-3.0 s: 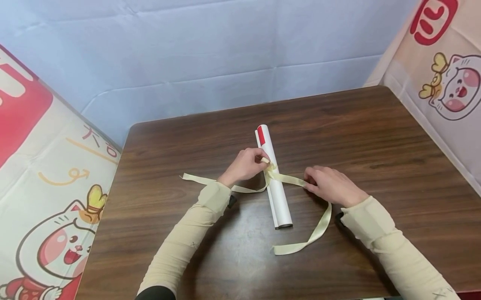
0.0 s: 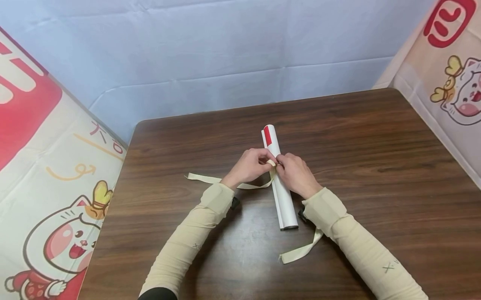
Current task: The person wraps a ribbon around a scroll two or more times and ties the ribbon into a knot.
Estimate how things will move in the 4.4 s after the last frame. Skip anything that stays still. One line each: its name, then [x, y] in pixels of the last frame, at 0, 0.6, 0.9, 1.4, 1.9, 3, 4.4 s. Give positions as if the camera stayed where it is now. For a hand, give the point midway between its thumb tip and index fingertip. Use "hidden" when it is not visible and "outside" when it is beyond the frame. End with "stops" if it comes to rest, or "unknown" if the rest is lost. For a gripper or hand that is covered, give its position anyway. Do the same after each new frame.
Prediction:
left hand: [278, 164] [277, 163] [274, 161] [272, 162] [267, 168] [260, 180] unknown
right hand: [283, 165] [284, 166] [289, 164] [295, 163] [301, 159] [305, 156] unknown

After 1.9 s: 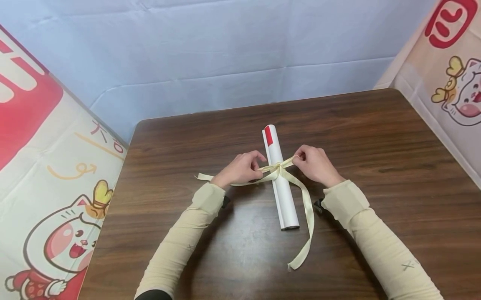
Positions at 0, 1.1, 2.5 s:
left hand: [268, 168] [261, 180] unknown

